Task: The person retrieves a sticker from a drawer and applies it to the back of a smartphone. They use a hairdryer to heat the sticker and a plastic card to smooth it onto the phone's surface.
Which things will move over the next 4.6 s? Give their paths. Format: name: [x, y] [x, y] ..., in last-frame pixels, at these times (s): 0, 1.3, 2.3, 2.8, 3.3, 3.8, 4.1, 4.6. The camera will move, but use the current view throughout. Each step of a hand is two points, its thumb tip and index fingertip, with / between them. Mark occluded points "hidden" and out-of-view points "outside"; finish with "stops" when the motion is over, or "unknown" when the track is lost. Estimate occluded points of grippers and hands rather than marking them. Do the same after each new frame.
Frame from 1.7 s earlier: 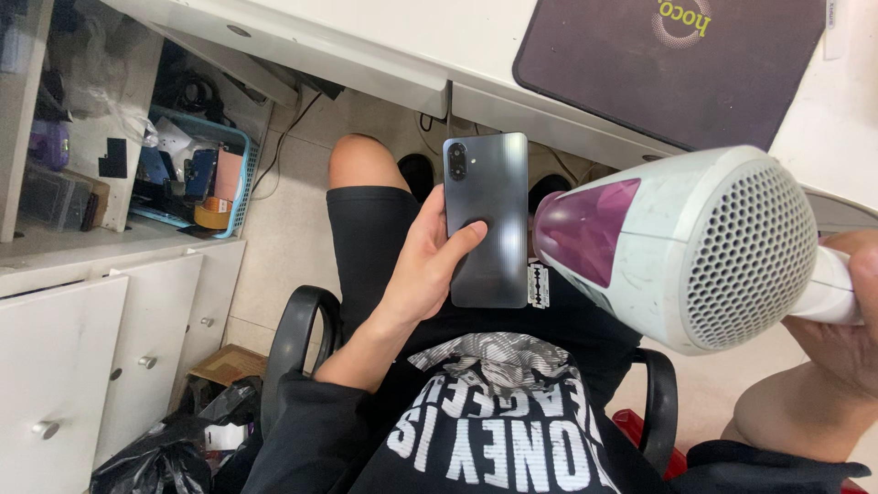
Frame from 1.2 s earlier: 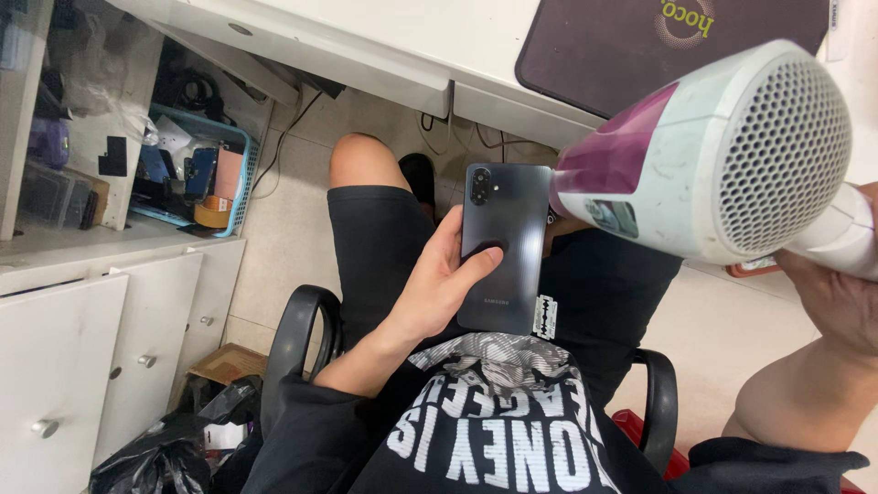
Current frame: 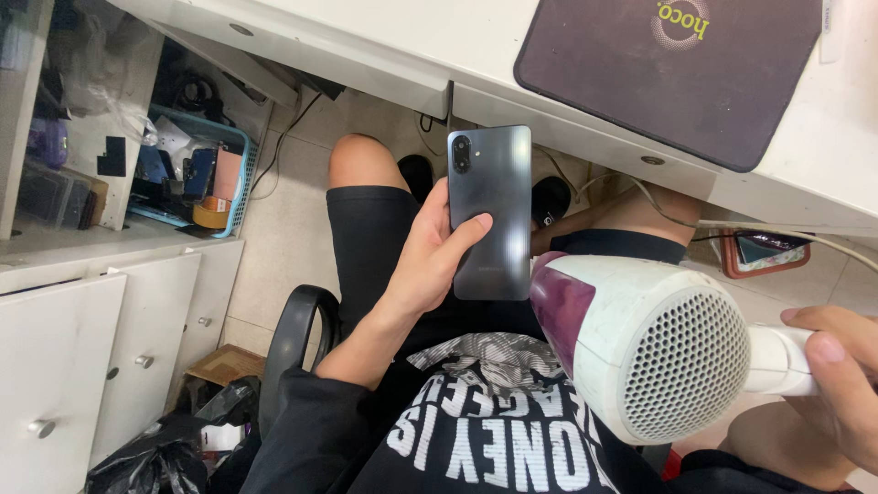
dark Samsung smartphone: [490, 213] [484, 223] [548, 54] [626, 15] [632, 26] [671, 16] [670, 10] [660, 6]
white and purple hair dryer: [652, 343] [703, 201] hidden hidden hidden hidden hidden hidden
metal razor blade: hidden [535, 289] [643, 98] [737, 5] [731, 20] [762, 2] [753, 14] [752, 11]
left hand: [487, 219]/[488, 181] [476, 229]/[477, 188] [539, 82]/[518, 24] [607, 20]/outside [592, 52]/[581, 24] [646, 73]/outside [645, 63]/outside [653, 56]/outside
right hand: [818, 339]/[783, 320] [749, 267]/[822, 225] [493, 125]/[509, 112] [507, 159]/[516, 150] [711, 52]/outside [721, 28]/outside [739, 38]/outside [773, 16]/[798, 2]

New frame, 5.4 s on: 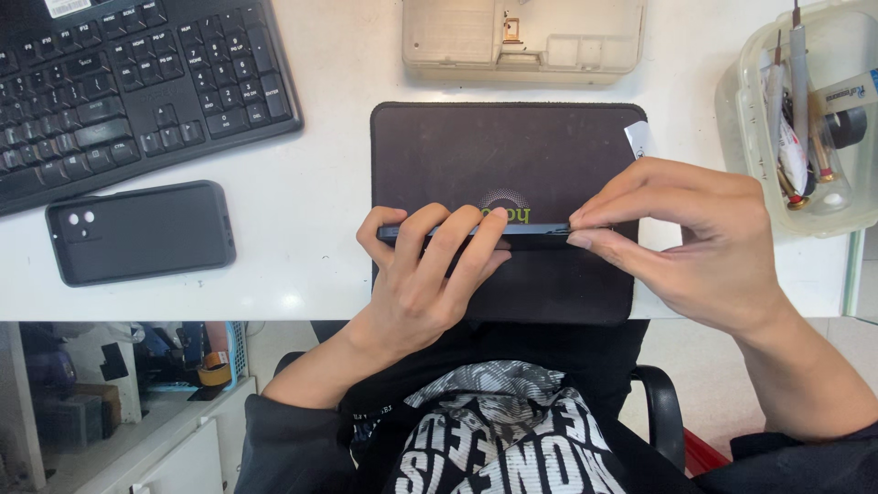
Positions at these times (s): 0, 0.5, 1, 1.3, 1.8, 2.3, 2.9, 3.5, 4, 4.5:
dark Samsung smartphone: [477, 235] [478, 240] [480, 247] [480, 249] [482, 252] [500, 255] stops
metal razor blade: [562, 233] [567, 246] [589, 242] [590, 245] [593, 248] [597, 257] stops
thin white plastic card: [641, 143] [641, 143] [641, 143] [641, 143] [641, 143] [641, 143] [659, 175] hidden hidden hidden
left hand: [505, 254]/[498, 214] [507, 254]/[498, 220] [508, 253]/[501, 232] [510, 253]/[504, 237] [559, 266]/[532, 239] [562, 265]/[539, 248] [568, 273]/[536, 255] [569, 272]/[541, 251] [558, 271]/[544, 252] [557, 269]/[541, 252]
right hand: [579, 242]/[580, 221] [579, 248]/[577, 233] [579, 257]/[581, 219] [583, 262]/[585, 224] [581, 266]/[589, 227] [663, 202]/[657, 167] [641, 199]/[653, 185] [603, 268]/[615, 241] [670, 227]/[660, 201] [654, 269]/[663, 240]

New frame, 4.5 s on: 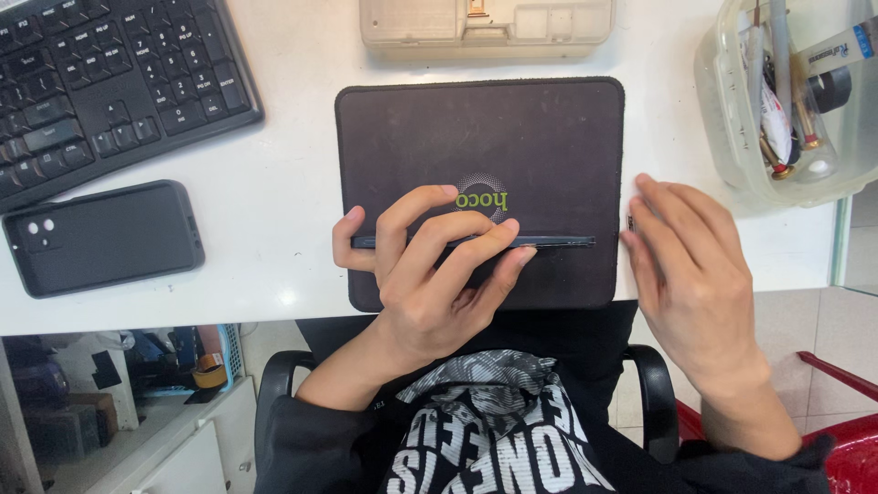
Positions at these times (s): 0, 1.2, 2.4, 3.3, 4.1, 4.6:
dark Samsung smartphone: [472, 243] [479, 235] [478, 232] [475, 230] [502, 220] [480, 200]
metal razor blade: [572, 244] [573, 233] [565, 235] [561, 228] [508, 194] [336, 106]
thin white plastic card: hidden [576, 249] [563, 252] [569, 244] [617, 236] [629, 206]
left hand: [530, 253]/[513, 236] [535, 245]/[518, 227] [538, 238]/[522, 222] [534, 236]/[525, 219] [475, 210]/[465, 208] [376, 251]/[314, 193]
right hand: [633, 248]/[641, 218] [602, 259]/[608, 249] [580, 256]/[556, 261] [576, 249]/[570, 246] [574, 231]/[626, 141] [586, 235]/[620, 185]

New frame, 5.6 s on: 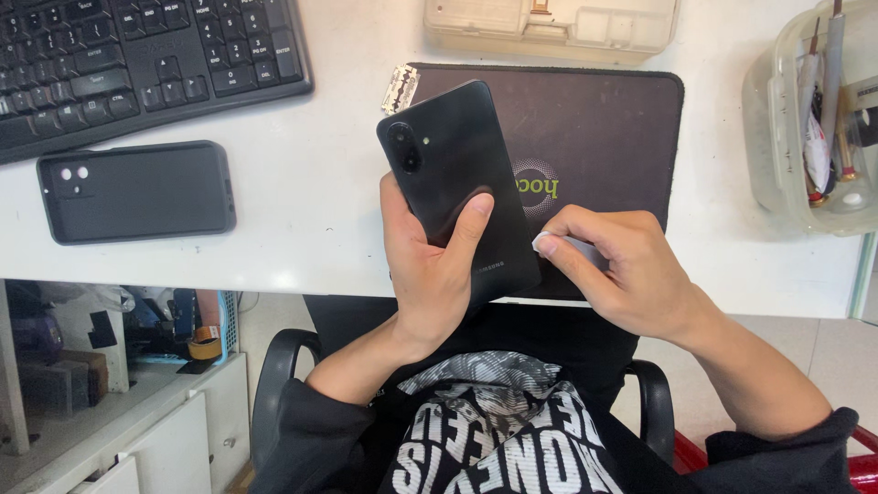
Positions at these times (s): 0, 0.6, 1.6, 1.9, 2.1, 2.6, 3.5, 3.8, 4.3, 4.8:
dark Samsung smartphone: [462, 192] [468, 197] [467, 197] [462, 195] [464, 195] [461, 195] [440, 195] [441, 205] [438, 211] [438, 212]
thin white plastic card: [573, 248] [575, 262] [574, 275] [573, 271] [572, 271] [572, 281] [546, 272] [562, 289] [567, 278] [566, 287]
left hand: [480, 200]/[447, 165] [483, 201]/[453, 156] [482, 201]/[451, 158] [479, 193]/[449, 155] [481, 199]/[451, 154] [476, 197]/[444, 157] [452, 189]/[412, 154] [441, 198]/[492, 181] [364, 206]/[454, 156] [366, 210]/[437, 151]
right hand: [543, 245]/[548, 250] [543, 265]/[547, 269] [540, 281]/[560, 291] [549, 262]/[552, 269] [543, 275]/[551, 285] [540, 282]/[549, 292] [542, 278]/[539, 306] [550, 289]/[549, 305] [555, 277]/[552, 293] [550, 285]/[545, 296]

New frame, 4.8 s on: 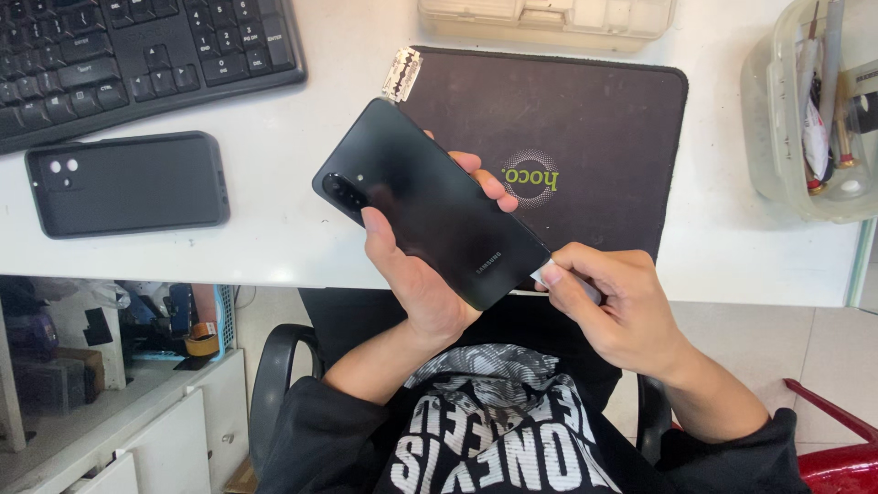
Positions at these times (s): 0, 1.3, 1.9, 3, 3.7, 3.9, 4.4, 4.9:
dark Samsung smartphone: [432, 203] [439, 203] [442, 207] [558, 163] [506, 161] [511, 167] [429, 369] [370, 347]
thin white plastic card: [562, 279] [523, 296] [547, 313] [656, 158] [592, 187] [617, 206] [525, 414] [377, 432]
left hand: [358, 201]/[432, 141] [344, 236]/[418, 143] [338, 269]/[425, 143] [554, 215]/[502, 121] [543, 198]/[445, 126] [558, 207]/[444, 121] [415, 397]/[417, 292] [295, 384]/[347, 305]
right hand: [547, 277]/[542, 288] [524, 294]/[518, 308] [534, 298]/[522, 267] [653, 158]/[672, 150] [588, 165]/[595, 169] [576, 177]/[592, 183] [495, 353]/[460, 283] [443, 325]/[431, 310]

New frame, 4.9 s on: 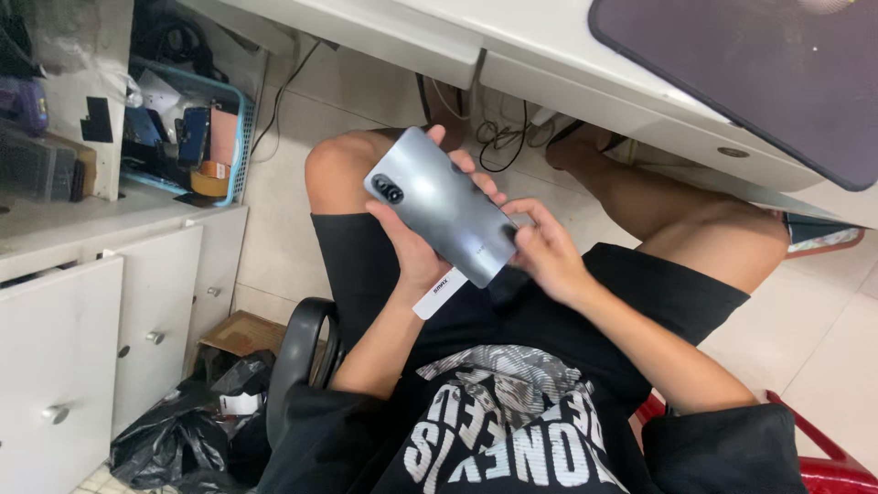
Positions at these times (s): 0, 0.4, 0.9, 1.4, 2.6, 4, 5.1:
dark Samsung smartphone: [442, 206] [480, 202] [461, 172] [449, 225] [525, 217] [499, 237] [512, 243]
white and purple hair dryer: hidden hidden hidden [565, 111] [735, 293] [720, 300] [732, 282]
thin white plastic card: [440, 294] [451, 281] [417, 253] [409, 306] [466, 291] [454, 313] [432, 312]
left hand: [362, 207]/[441, 139] [401, 160]/[475, 121] [379, 124]/[464, 87] [377, 179]/[461, 144] [465, 157]/[568, 144] [437, 174]/[523, 155] [455, 168]/[564, 174]
right hand: [524, 210]/[507, 195] [549, 98]/[558, 100] [550, 71]/[568, 68] [567, 153]/[596, 120] [721, 297]/[845, 312] [746, 331]/[799, 315] [774, 326]/[798, 307]

